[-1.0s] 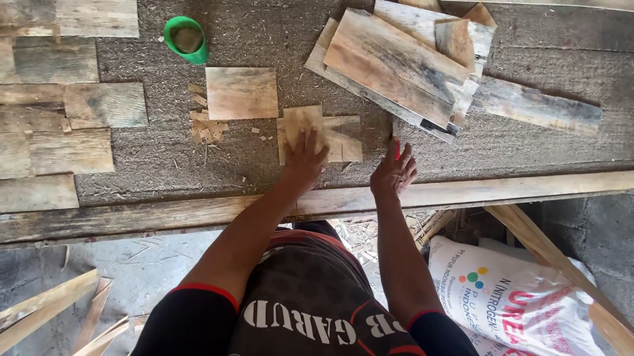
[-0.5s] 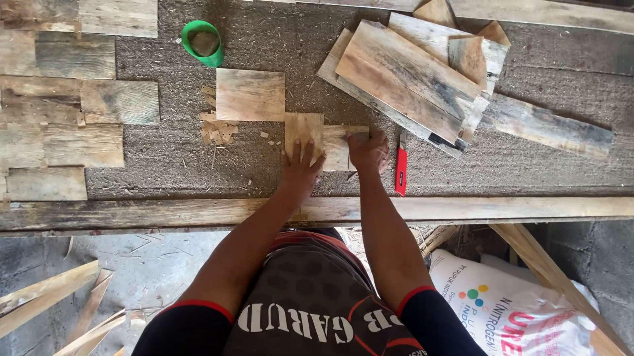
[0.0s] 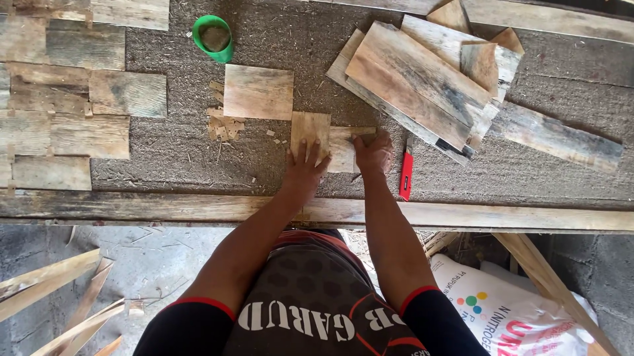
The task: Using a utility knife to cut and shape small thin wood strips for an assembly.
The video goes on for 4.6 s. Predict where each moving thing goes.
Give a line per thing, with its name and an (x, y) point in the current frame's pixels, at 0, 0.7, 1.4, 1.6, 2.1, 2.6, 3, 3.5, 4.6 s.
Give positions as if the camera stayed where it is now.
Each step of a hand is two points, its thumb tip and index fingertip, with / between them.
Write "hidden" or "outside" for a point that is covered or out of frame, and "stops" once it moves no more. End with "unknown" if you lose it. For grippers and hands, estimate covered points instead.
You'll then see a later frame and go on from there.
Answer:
tan rectangular wood veneer piece: (310, 139) (310, 139) (314, 146) (314, 146) (320, 148) (397, 164) (407, 170) (371, 142) (329, 139)
dark-streaked wood veneer piece: (333, 149) (336, 148) (341, 154) (341, 154) (341, 154) (327, 153) (326, 154) (327, 141) (348, 136)
small wood veneer offcut: (366, 141) (416, 163) hidden hidden hidden hidden hidden hidden hidden
left hand: (319, 178)/(330, 154) (314, 176)/(331, 153) (282, 171)/(281, 165) (290, 173)/(288, 166) (301, 176)/(298, 167) (311, 159)/(319, 125) (309, 136)/(312, 129) (312, 152)/(312, 148) (302, 162)/(311, 143)
right hand: (352, 138)/(377, 135) (410, 157)/(416, 155) (452, 252)/(472, 261) (403, 203)/(407, 195) (331, 170)/(340, 168) (390, 193)/(389, 195) (400, 199)/(399, 200) (373, 176)/(376, 170) (342, 162)/(346, 160)

